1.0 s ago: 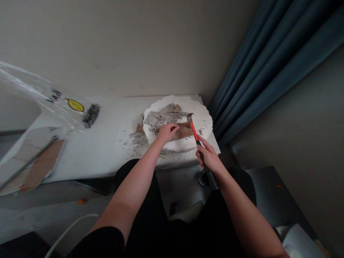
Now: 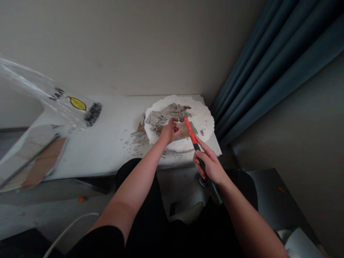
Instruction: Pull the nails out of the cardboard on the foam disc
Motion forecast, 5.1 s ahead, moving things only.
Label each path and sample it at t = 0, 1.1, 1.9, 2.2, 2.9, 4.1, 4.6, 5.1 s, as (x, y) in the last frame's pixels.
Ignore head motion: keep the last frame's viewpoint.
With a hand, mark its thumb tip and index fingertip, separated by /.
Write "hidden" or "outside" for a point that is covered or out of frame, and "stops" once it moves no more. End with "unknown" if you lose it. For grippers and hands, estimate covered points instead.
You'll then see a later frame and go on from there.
claw hammer with red and black handle: (198, 150) (195, 151) (195, 152) (194, 150) (197, 149) (210, 144) (205, 145) (206, 145)
left hand: (181, 130)/(178, 123) (180, 131)/(177, 122) (181, 131)/(177, 122) (181, 131)/(177, 122) (180, 132)/(178, 123) (127, 130)/(127, 128) (137, 138)/(139, 140) (139, 134)/(137, 134)
right hand: (195, 151)/(194, 136) (193, 152)/(191, 136) (193, 152)/(192, 138) (193, 152)/(192, 137) (195, 151)/(194, 137) (207, 143)/(209, 132) (201, 145)/(204, 134) (203, 144)/(204, 133)

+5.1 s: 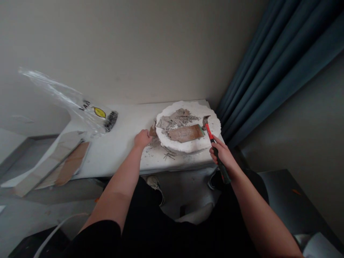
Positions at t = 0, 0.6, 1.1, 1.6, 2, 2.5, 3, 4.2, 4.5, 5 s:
claw hammer with red and black handle: (214, 145) (215, 143) (215, 144) (212, 144) (212, 145) (211, 144) (211, 144) (211, 144) (213, 143) (206, 149)
small metal nail: (150, 136) (151, 124) (193, 129) (192, 133) (191, 133) (185, 124) (188, 128) stops
left hand: (150, 137)/(149, 137) (156, 124)/(150, 123) (193, 135)/(193, 131) (191, 134)/(191, 136) (191, 137)/(191, 139) (186, 125)/(187, 124) (189, 130)/(187, 132) (190, 131)/(187, 135) stops
right hand: (211, 144)/(212, 134) (214, 142)/(212, 133) (212, 143)/(212, 134) (210, 144)/(210, 135) (209, 144)/(209, 135) (209, 145)/(209, 136) (209, 145)/(208, 136) (208, 146)/(208, 136) (211, 144)/(212, 132) (205, 150)/(202, 137)

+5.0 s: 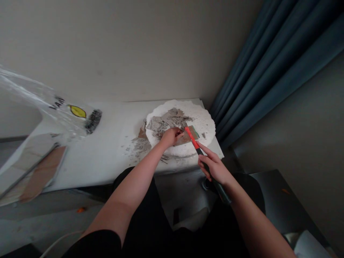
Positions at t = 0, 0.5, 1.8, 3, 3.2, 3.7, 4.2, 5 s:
claw hammer with red and black handle: (201, 155) (203, 153) (199, 156) (203, 155) (210, 151) (207, 150) stops
small metal nail: hidden hidden hidden hidden hidden hidden (149, 146) (184, 129)
left hand: (184, 134)/(181, 136) (185, 134)/(182, 136) (182, 134)/(180, 135) (148, 130)/(145, 128) (145, 140)/(144, 141) (159, 161)/(160, 162) (146, 150)/(149, 149) (184, 134)/(185, 130)
right hand: (200, 156)/(197, 141) (201, 156)/(198, 140) (197, 159)/(196, 142) (199, 158)/(199, 141) (205, 152)/(208, 136) (201, 151)/(204, 138) stops

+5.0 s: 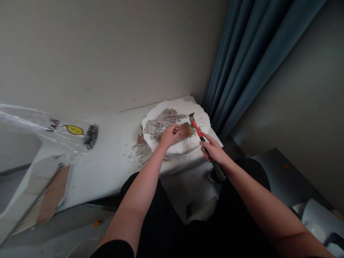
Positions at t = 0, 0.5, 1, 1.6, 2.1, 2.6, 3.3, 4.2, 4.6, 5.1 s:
claw hammer with red and black handle: (204, 142) (204, 142) (204, 142) (204, 141) (202, 144) (199, 147) (200, 148) (201, 148) (201, 147) (204, 143)
right hand: (199, 142)/(200, 131) (199, 142)/(200, 132) (199, 142)/(199, 132) (199, 145)/(199, 131) (199, 149)/(194, 131) (197, 151)/(192, 134) (196, 153)/(192, 136) (198, 150)/(194, 136) (198, 149)/(194, 135) (201, 145)/(199, 133)

